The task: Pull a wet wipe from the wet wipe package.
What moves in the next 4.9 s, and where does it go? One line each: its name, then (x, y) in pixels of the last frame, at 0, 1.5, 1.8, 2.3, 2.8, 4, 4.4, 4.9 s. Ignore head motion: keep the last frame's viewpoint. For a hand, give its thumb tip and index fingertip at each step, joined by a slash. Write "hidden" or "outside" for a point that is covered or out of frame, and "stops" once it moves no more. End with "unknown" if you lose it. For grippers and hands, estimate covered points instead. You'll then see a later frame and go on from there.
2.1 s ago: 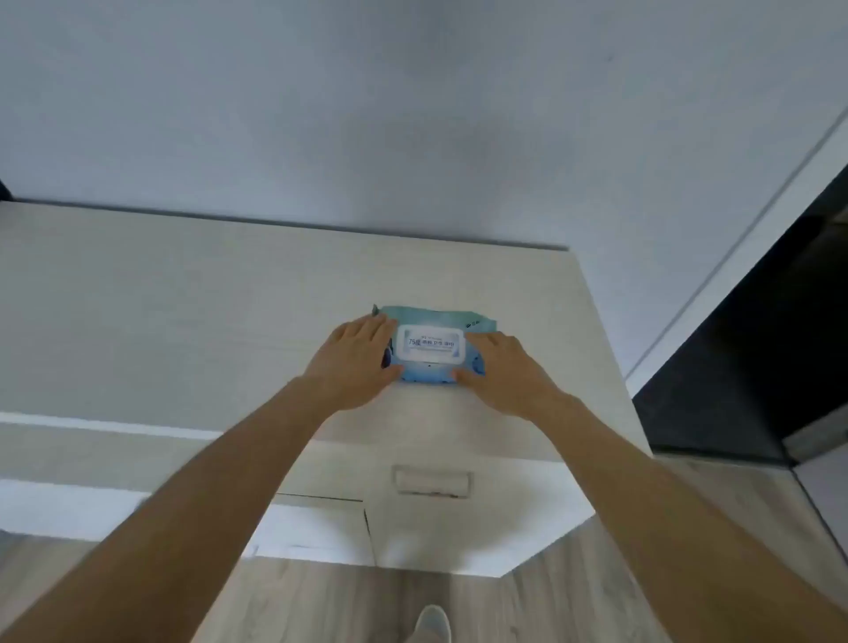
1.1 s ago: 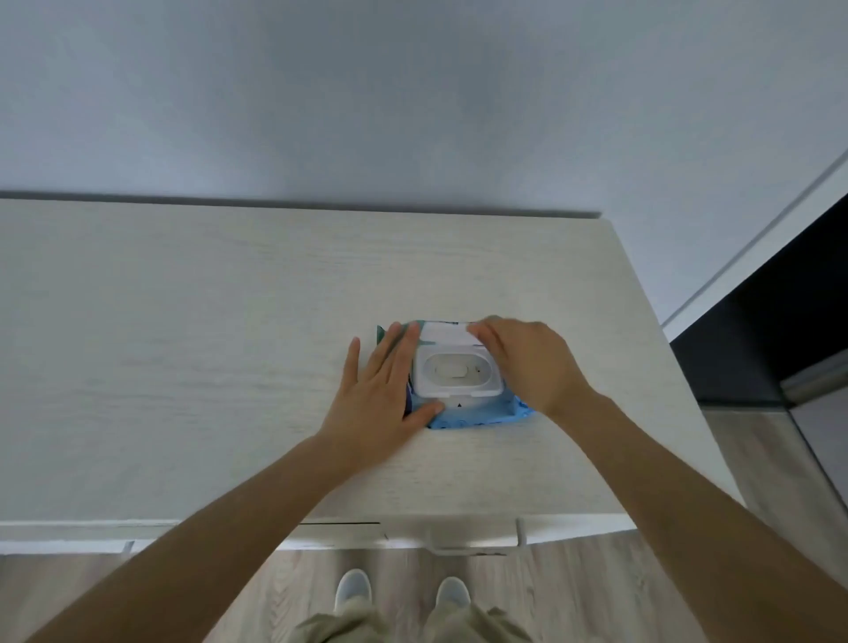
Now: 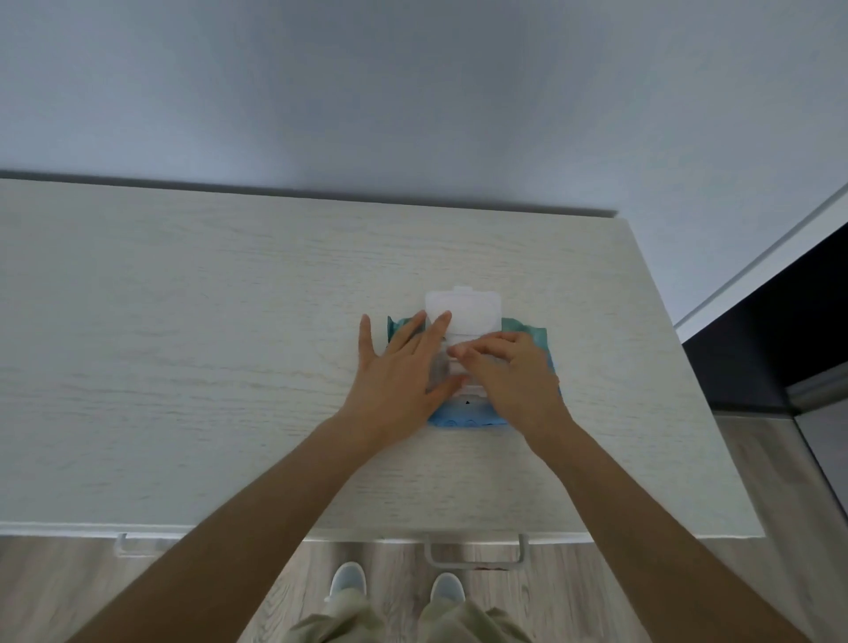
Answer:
white wet wipe: hidden hidden (460, 360) (458, 369) (477, 368) (497, 368) (537, 362) (533, 371)
left hand: (464, 367)/(442, 304) (454, 381)/(449, 330) (455, 381)/(448, 330) (453, 379)/(448, 330) (454, 381)/(446, 331) (465, 372)/(436, 309) (473, 403)/(475, 349) (497, 324)/(468, 266)
right hand: (452, 346)/(449, 349) (462, 360)/(466, 370) (472, 340)/(478, 347) (458, 362)/(453, 358) (498, 343)/(495, 338) (512, 350)/(519, 330) (572, 349)/(565, 329) (562, 364)/(553, 342)

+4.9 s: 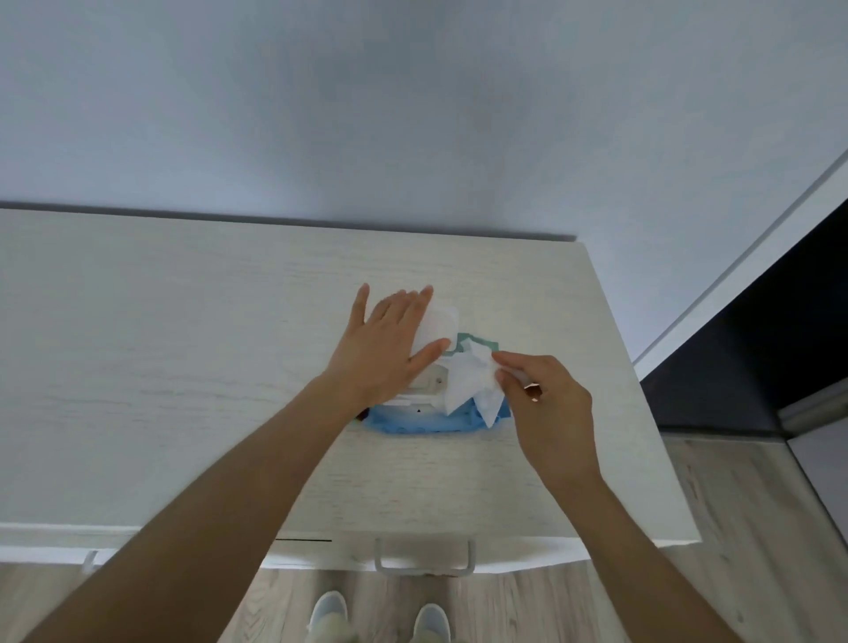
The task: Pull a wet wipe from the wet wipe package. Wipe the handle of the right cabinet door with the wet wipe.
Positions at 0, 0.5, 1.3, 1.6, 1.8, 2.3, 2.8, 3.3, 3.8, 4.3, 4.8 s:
white wet wipe: (477, 379) (499, 416) (502, 473) (510, 494) (506, 486) (508, 482) (501, 489) (537, 481) (530, 491) (497, 576) (482, 576)
left hand: (443, 336)/(423, 284) (433, 418)/(428, 386) (466, 493)/(473, 465) (501, 492)/(483, 463) (515, 504)/(487, 453) (495, 464)/(482, 439) (495, 481)/(481, 455) (452, 472)/(442, 442) (425, 506)/(409, 472) (364, 584)/(375, 523) (390, 553)/(359, 517)
right hand: (503, 372)/(495, 353) (523, 409)/(526, 381) (534, 465)/(529, 434) (523, 487)/(508, 466) (522, 483)/(508, 442) (518, 463)/(535, 469) (514, 500)/(491, 467) (531, 453)/(535, 444) (525, 482)/(533, 455) (498, 557)/(495, 529) (486, 573)/(481, 557)

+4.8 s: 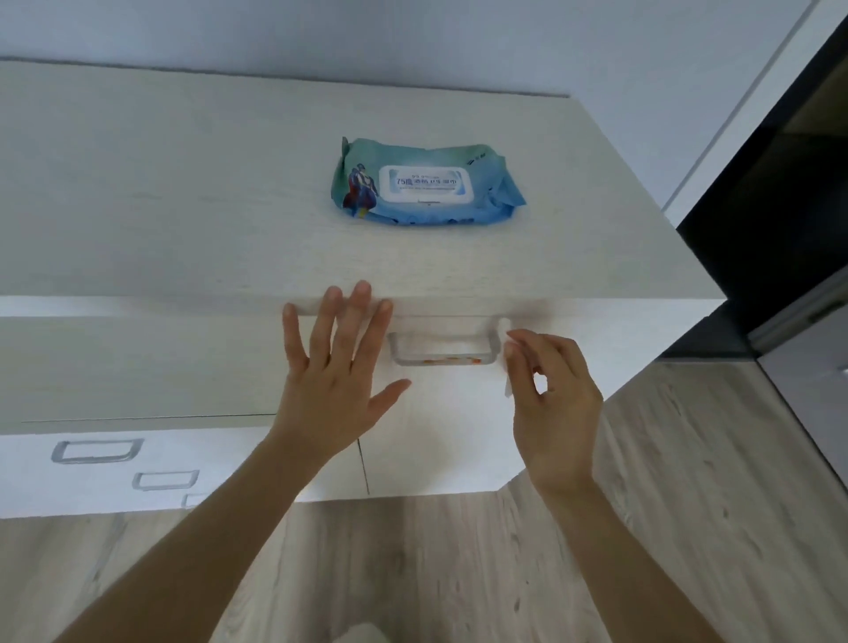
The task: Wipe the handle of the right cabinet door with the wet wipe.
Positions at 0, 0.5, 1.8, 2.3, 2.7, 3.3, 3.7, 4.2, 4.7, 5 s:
white wet wipe: (509, 353) (508, 363) (503, 368) (508, 376) (489, 376) (496, 366) (491, 367) (482, 374) (485, 371) (479, 375)
left hand: (406, 364)/(376, 292) (426, 341)/(373, 279) stops
right hand: (513, 349)/(506, 335) (516, 364)/(521, 350) (508, 361)/(518, 352) (514, 367)/(521, 362) (493, 369)/(505, 355) (499, 358)/(501, 343) (499, 362)/(505, 344) (492, 364)/(498, 350) stops

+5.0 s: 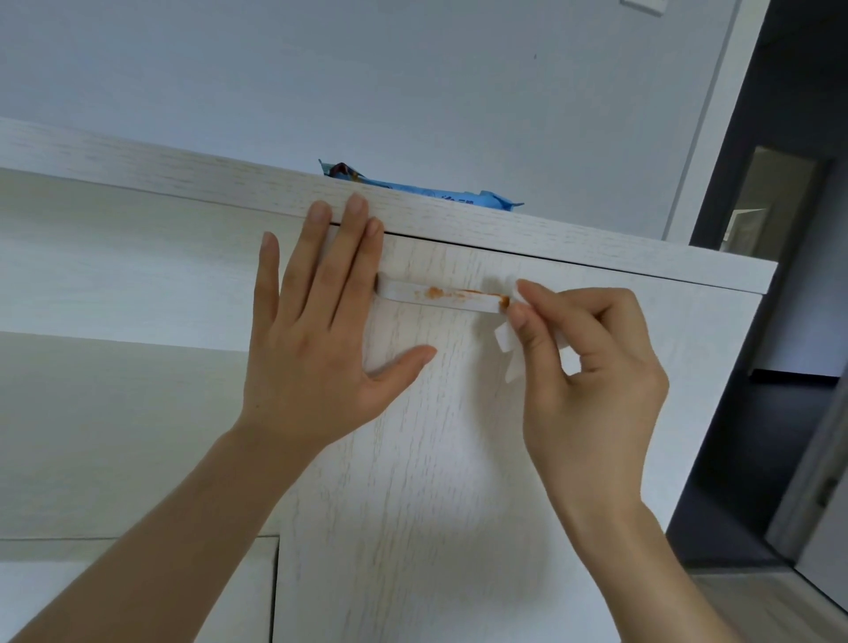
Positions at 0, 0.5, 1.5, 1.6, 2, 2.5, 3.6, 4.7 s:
white wet wipe: (511, 333) (520, 327) (482, 328) (501, 323) (482, 323) (475, 319) (476, 319) (437, 319)
right hand: (527, 306)/(531, 271) (526, 299)/(526, 274) (498, 296)/(492, 273) (515, 288)/(504, 268) (487, 289)/(477, 269) (477, 289)/(467, 269) (486, 287)/(481, 260) (449, 283)/(441, 259)

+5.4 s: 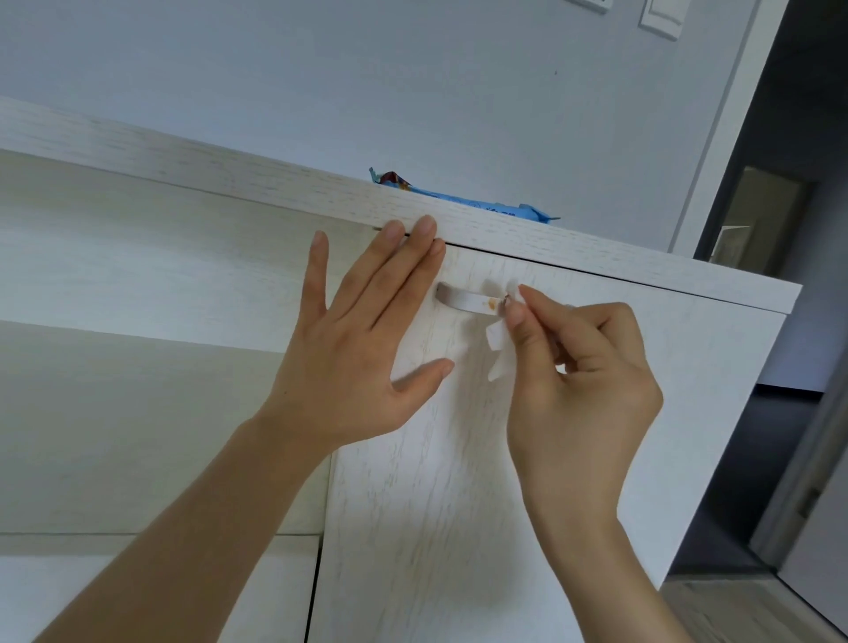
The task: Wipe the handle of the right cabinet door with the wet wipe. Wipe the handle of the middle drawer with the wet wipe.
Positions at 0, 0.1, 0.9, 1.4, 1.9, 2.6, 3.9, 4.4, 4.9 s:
white wet wipe: (501, 331) (472, 334) (463, 328) (474, 342) (493, 304) (626, 290) outside outside outside
left hand: (451, 343)/(425, 234) (448, 343)/(424, 235) (440, 344)/(420, 239) (440, 341)/(418, 237) (441, 349)/(419, 237) (441, 347)/(414, 239) outside unknown
right hand: (512, 307)/(519, 280) (497, 308)/(503, 277) (484, 301)/(485, 277) (490, 311)/(495, 297) (485, 295)/(493, 283) (612, 272)/(631, 257) outside outside outside

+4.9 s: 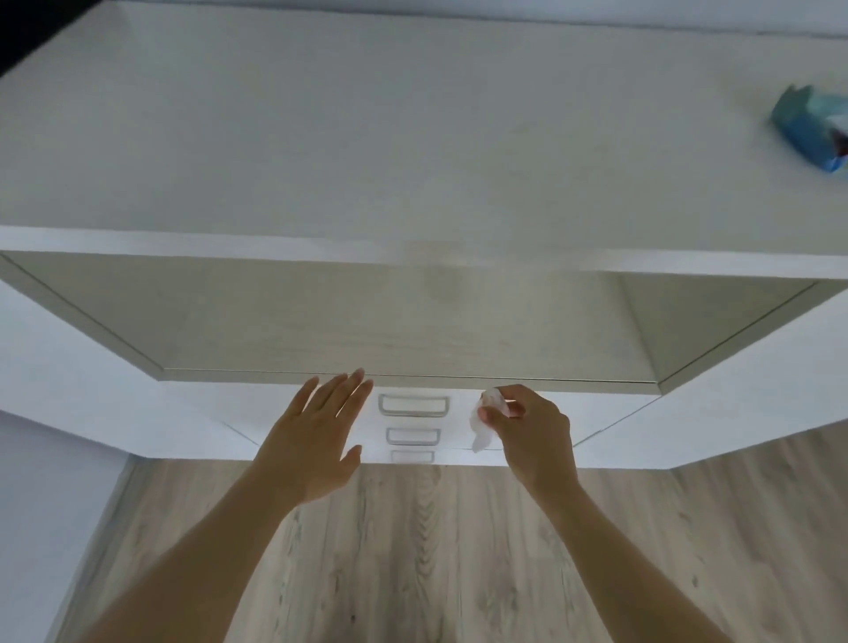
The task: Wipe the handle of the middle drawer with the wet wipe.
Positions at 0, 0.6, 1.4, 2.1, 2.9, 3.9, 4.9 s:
white wet wipe: (488, 414) (459, 408) (442, 413) (435, 422) (439, 418) (433, 415) (417, 414)
left hand: (366, 433)/(366, 368) (377, 393)/(365, 362) (376, 395)/(363, 371) (378, 393)/(362, 374) (378, 393)/(362, 374) (379, 395)/(362, 375) (384, 398)/(360, 380)
right hand: (485, 405)/(484, 398) (465, 399)/(461, 407) (446, 415)/(448, 407) (434, 420)/(434, 419) (438, 415)/(436, 411) (434, 418)/(434, 412) (421, 418)/(421, 411)

